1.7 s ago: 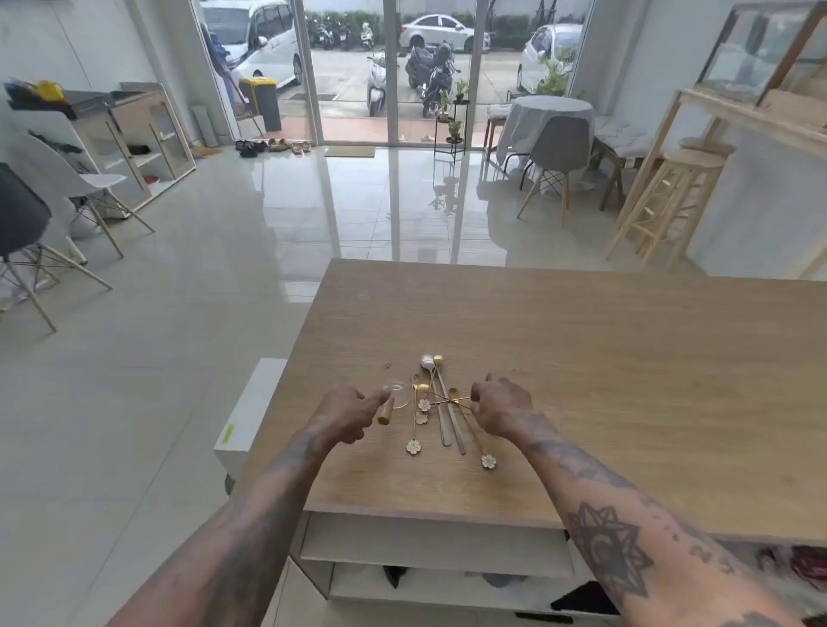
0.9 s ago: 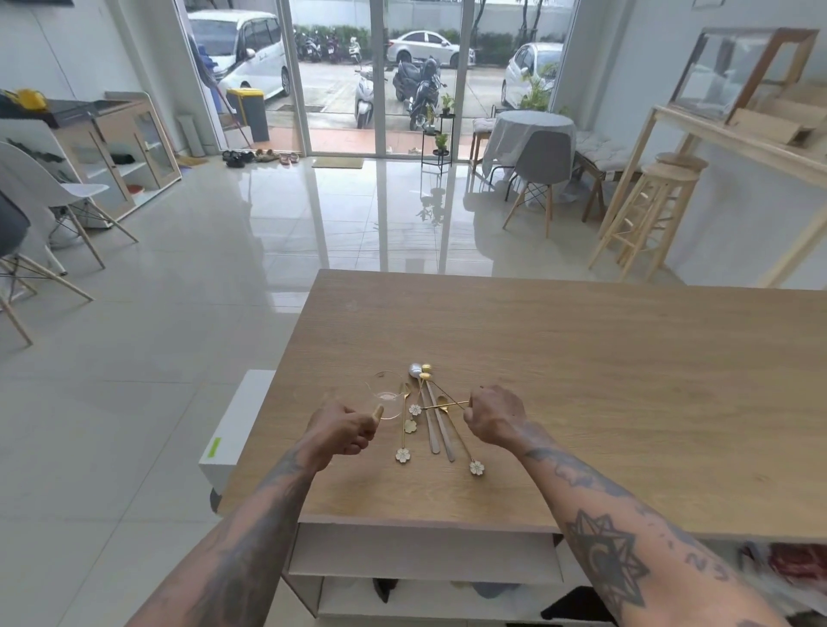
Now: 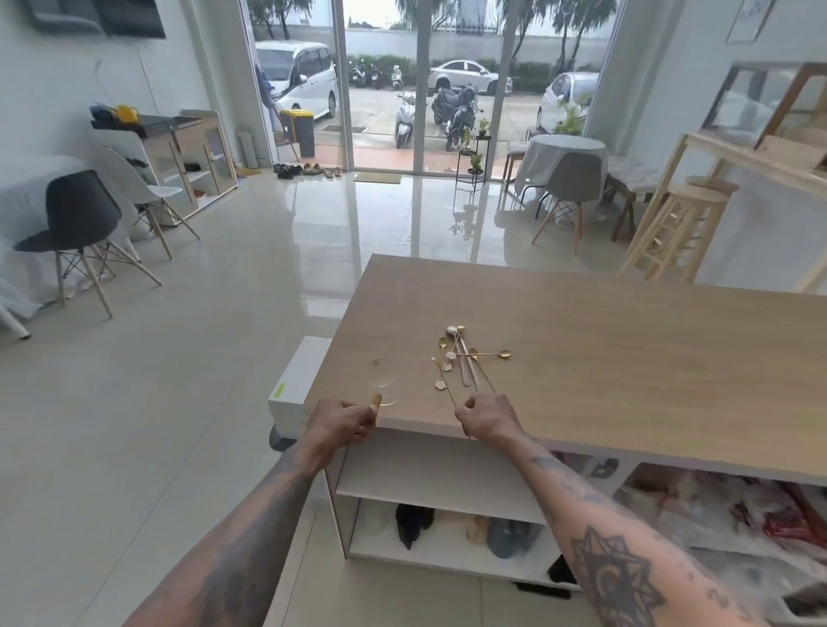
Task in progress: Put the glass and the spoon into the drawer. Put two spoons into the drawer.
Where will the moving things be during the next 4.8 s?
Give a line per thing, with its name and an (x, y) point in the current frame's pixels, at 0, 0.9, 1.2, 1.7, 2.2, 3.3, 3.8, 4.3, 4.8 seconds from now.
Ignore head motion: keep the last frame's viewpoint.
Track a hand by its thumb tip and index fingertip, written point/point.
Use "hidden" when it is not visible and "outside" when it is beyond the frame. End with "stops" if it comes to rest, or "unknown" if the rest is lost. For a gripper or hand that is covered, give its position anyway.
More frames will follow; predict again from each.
small glass cup with wooden handle: (384, 393) (365, 451) (362, 453) (366, 453) stops
gold spoon with flower end: (447, 388) (396, 466) (389, 456) (400, 460) stops
gold spoon with white flower end: (441, 365) (441, 365) (441, 365) (441, 365) (441, 365) (441, 365) (442, 367) (438, 328) (469, 289)
gold spoon with white flower end: (479, 354) (479, 354) (479, 354) (479, 354) (479, 354) (473, 354) (480, 356) (499, 317) (539, 288)
left hand: (374, 416)/(374, 423) (364, 473)/(365, 488) (362, 455)/(359, 479) (365, 458)/(366, 475) (398, 491)/(400, 504) (444, 346)/(435, 358) (445, 355)/(442, 355) (442, 308)/(436, 320) (472, 267)/(466, 277)
right hand: (463, 412)/(462, 431) (408, 491)/(407, 498) (396, 472)/(391, 483) (414, 469)/(412, 477) (468, 493)/(471, 511) (484, 347)/(484, 354) (487, 352)/(484, 352) (504, 311)/(500, 313) (546, 274)/(547, 282)

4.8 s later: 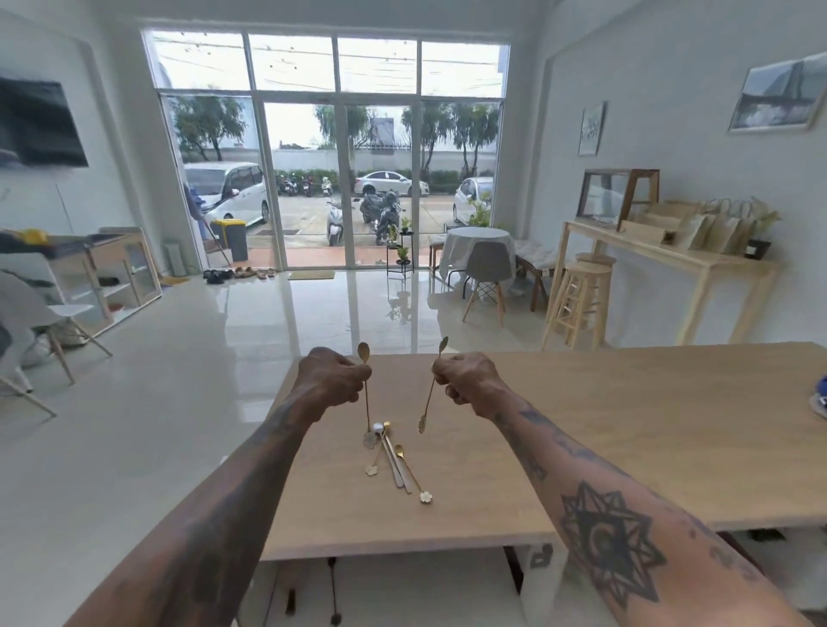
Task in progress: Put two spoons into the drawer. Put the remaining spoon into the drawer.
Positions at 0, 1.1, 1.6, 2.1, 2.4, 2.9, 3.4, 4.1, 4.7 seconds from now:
gold spoon with white flower end: (367, 394) outside (318, 614) (318, 602) stops
gold spoon with white flower end: (433, 384) (355, 614) (353, 595) stops
gold spoon with white flower end: (412, 474) (412, 474) (412, 474) (412, 474) (412, 474) (412, 474) (412, 474) (415, 465) (400, 458)
left hand: (369, 372)/(364, 382) (323, 608)/(317, 622) unknown
right hand: (438, 370)/(438, 378) (360, 607)/(361, 613) unknown

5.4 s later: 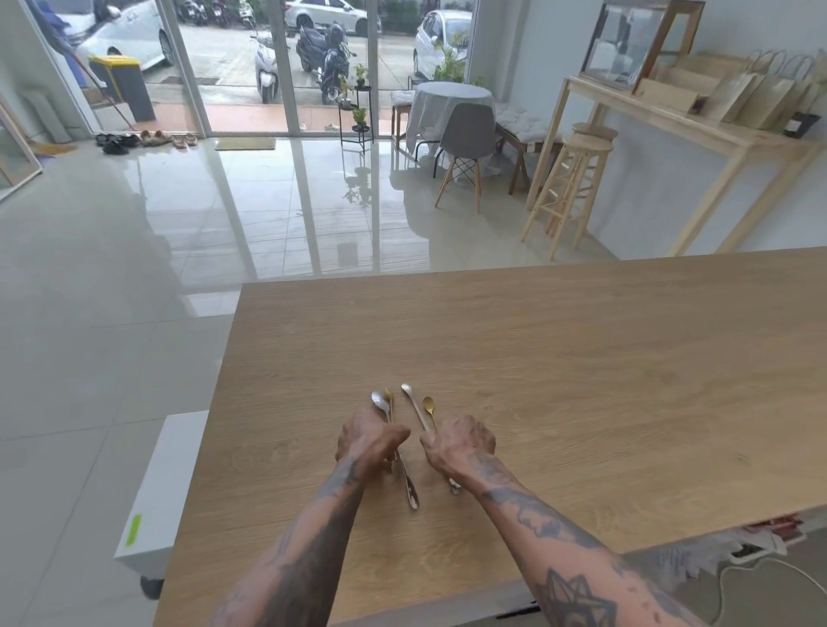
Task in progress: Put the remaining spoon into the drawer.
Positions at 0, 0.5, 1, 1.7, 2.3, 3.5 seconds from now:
gold spoon with flower end: (388, 428) (374, 429) (415, 453) outside outside (341, 599)
gold spoon with white flower end: (441, 446) (437, 440) (481, 449) outside outside (369, 593)
long silver spoon: (395, 450) (376, 453) (423, 477) outside outside (339, 601)
slim silver spoon: (430, 437) (434, 435) (470, 437) outside outside (361, 586)
left hand: (404, 432)/(396, 437) (380, 443)/(378, 457) (425, 469)/(425, 486) outside outside (330, 605)/(321, 607)
right hand: (430, 430)/(445, 447) (439, 432)/(434, 452) (476, 448)/(470, 454) outside outside (397, 579)/(396, 594)

